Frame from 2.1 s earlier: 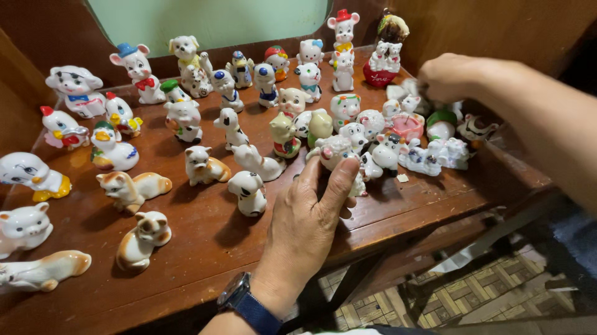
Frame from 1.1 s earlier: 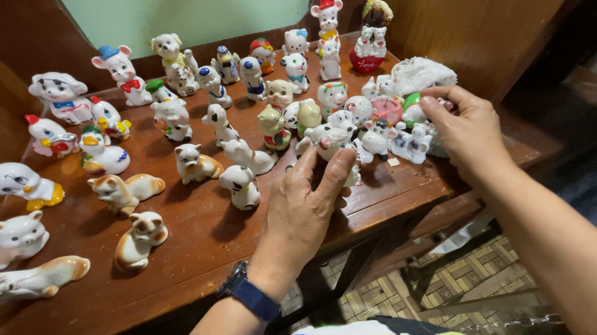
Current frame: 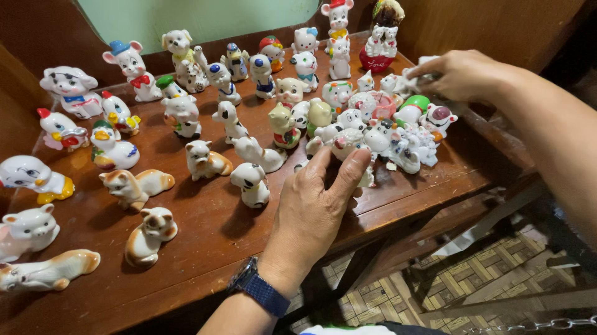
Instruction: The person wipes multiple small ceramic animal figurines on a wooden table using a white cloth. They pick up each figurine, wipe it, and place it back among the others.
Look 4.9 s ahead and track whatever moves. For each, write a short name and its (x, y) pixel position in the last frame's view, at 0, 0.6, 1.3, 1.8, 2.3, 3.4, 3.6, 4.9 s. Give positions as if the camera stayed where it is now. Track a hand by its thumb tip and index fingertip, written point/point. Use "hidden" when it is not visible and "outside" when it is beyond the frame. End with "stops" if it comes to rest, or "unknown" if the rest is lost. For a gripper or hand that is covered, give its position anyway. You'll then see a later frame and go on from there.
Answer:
white cloth: (425, 73) (463, 101) (520, 149) (536, 140) (557, 111) (594, 115) outside (497, 143)
white sheep figurine with pink face: (350, 147) (363, 152) (365, 153) (370, 153) (371, 159) (453, 167) (448, 166) (436, 159)
left hand: (364, 158)/(358, 165) (375, 173)/(384, 153) (375, 167)/(367, 175) (378, 178)/(394, 157) (383, 170)/(373, 175) (467, 183)/(442, 186) (461, 180)/(443, 186) (449, 176)/(436, 180)
right hand: (418, 91)/(410, 78) (458, 122)/(439, 97) (524, 132)/(522, 124) (506, 144)/(505, 131) (544, 128)/(545, 131) (538, 118)/(547, 114) (569, 104)/(575, 94) (464, 160)/(466, 144)

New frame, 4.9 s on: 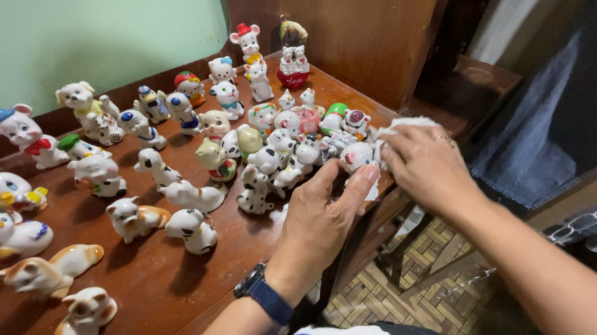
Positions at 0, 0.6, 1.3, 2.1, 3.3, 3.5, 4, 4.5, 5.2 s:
white cloth: (406, 133) (415, 156) (348, 167) (310, 180) (336, 198) (312, 194) (314, 219) (317, 213) (346, 189)
white sheep figurine with pink face: (358, 161) (344, 154) (320, 164) (292, 176) (295, 171) (288, 179) hidden hidden (318, 167)
left hand: (371, 174)/(364, 179) (355, 171)/(352, 175) (346, 204)/(352, 171) (272, 180)/(295, 191) (282, 188)/(275, 171) (279, 183)/(273, 169) (286, 189)/(281, 178) (284, 184)/(295, 154) (336, 194)/(329, 183)
right hand: (386, 152)/(385, 137) (417, 136)/(407, 132) (349, 146)/(336, 137) (289, 170)/(280, 155) (330, 156)/(311, 172) (309, 167)/(293, 151) (288, 194)/(280, 153) (300, 169)/(313, 161) (332, 121)/(313, 134)

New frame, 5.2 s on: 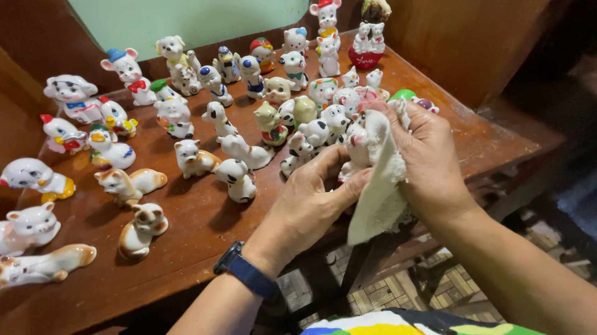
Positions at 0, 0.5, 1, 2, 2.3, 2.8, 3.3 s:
white cloth: (382, 175) (347, 174) (392, 157) (378, 185) (387, 193) (388, 163) (427, 148)
white sheep figurine with pink face: (359, 146) (344, 147) (327, 147) (344, 137) (338, 137) (359, 110) hidden
left hand: (370, 176)/(367, 166) (335, 161)/(338, 121) (315, 138)/(334, 126) (351, 154)/(363, 112) (339, 151)/(353, 109) (369, 106)/(369, 97) (408, 95)/(423, 105)
right hand: (385, 102)/(363, 113) (348, 151)/(345, 130) (401, 131)/(401, 110) (404, 146)/(377, 137) (399, 146)/(378, 143) (402, 115)/(388, 106) (428, 118)/(426, 115)

